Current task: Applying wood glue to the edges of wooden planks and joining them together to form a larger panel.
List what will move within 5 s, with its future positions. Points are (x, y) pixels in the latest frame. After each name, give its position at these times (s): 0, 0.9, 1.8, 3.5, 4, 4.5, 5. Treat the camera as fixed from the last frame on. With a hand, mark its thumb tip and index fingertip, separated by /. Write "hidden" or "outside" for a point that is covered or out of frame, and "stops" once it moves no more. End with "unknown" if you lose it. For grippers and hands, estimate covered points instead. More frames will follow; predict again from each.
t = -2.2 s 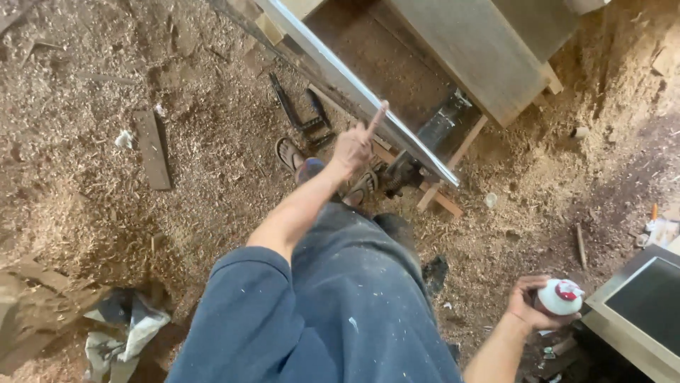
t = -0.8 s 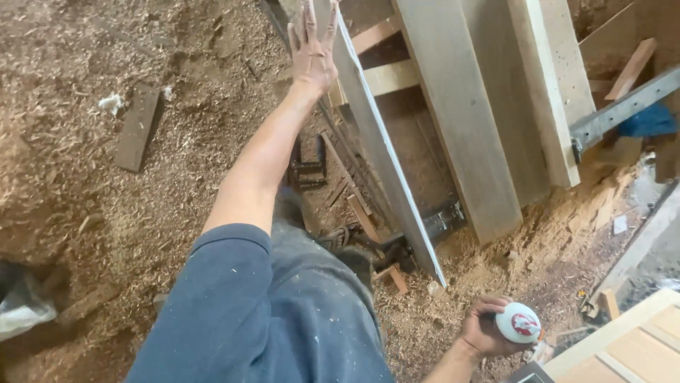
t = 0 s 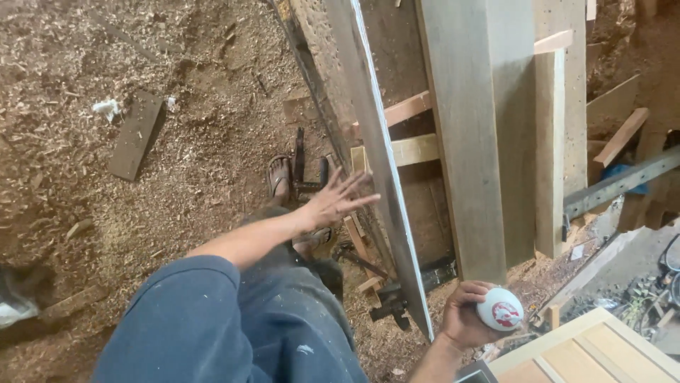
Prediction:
white glue bottle with red label: (497, 310) (473, 253) (488, 118) outside outside outside outside
left hand: (335, 200)/(379, 194) (314, 39)/outside outside outside outside outside outside
right hand: (517, 325)/(504, 289) (492, 266)/(478, 231) (513, 125)/(490, 98) outside outside outside outside

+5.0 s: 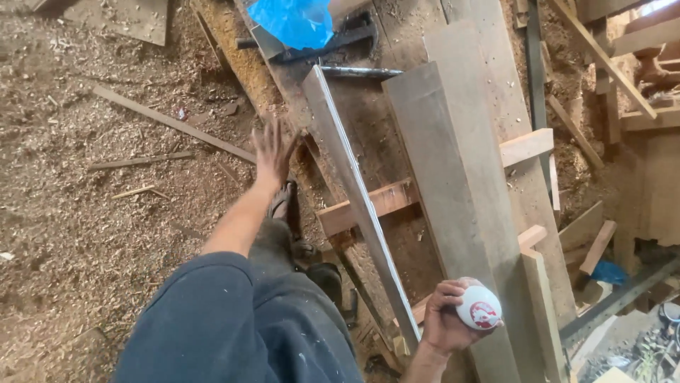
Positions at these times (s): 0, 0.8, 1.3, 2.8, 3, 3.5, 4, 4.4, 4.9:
white glue bottle with red label: (477, 305) (360, 311) (285, 1) hidden hidden hidden hidden hidden hidden
long grey-brown wooden plank: (452, 218) (452, 218) (452, 218) (452, 218) (452, 218) (436, 252) (425, 272) (430, 275) (439, 260)
left hand: (268, 166)/(295, 136) (350, 314)/(370, 270) (298, 46)/outside (444, 227)/(467, 207) (441, 224)/(459, 202) (424, 229)/(457, 235) (409, 233)/(445, 248) (418, 234)/(452, 247) (442, 268)/(452, 249)
right hand: (500, 324)/(480, 288) (395, 302)/(334, 298) (312, 182)/(275, 184) (490, 342)/(483, 340) (474, 333)/(462, 331) (486, 347)/(467, 343) (469, 357)/(450, 355) (470, 353)/(451, 352) (475, 351)/(461, 356)

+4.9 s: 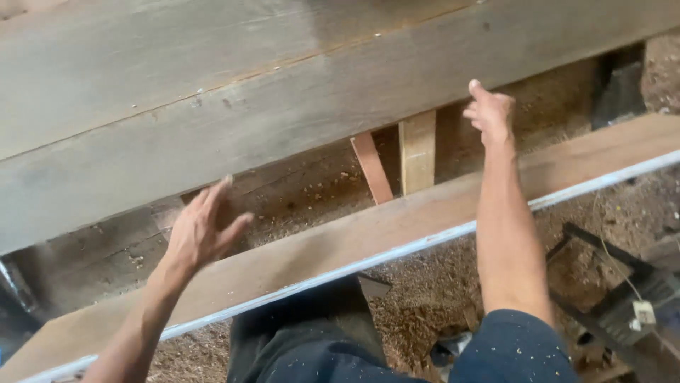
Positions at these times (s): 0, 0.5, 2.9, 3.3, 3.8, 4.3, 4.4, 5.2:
long brown plank with glue-coated edge: (356, 238) (369, 224) (340, 178) (338, 177) (336, 176) (351, 182) (342, 183) (347, 188)
left hand: (248, 222)/(228, 178) (279, 323)/(270, 273) (122, 320)/(104, 309) (97, 292)/(121, 296) (124, 231)/(87, 249) (304, 96)/(283, 32) (302, 95)/(280, 31) (298, 103)/(281, 40)
right hand: (474, 79)/(481, 91) (510, 219)/(497, 222) (487, 130)/(486, 148) (495, 141)/(493, 154) (505, 136)/(494, 133) (504, 137)/(501, 141) (499, 138)/(496, 147) (544, 123)/(530, 135)

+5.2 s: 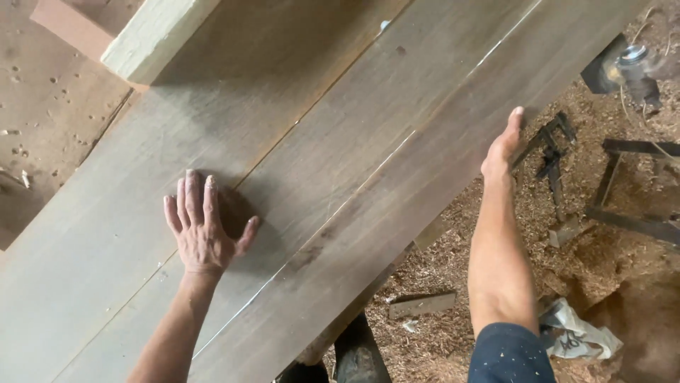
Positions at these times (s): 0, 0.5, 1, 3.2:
long brown plank with glue-coated edge: (356, 239) (357, 239) (366, 234) (269, 314)
right hand: (520, 104)/(513, 116) (487, 131)/(486, 143) (496, 126)/(501, 141) (260, 138)/(274, 122)

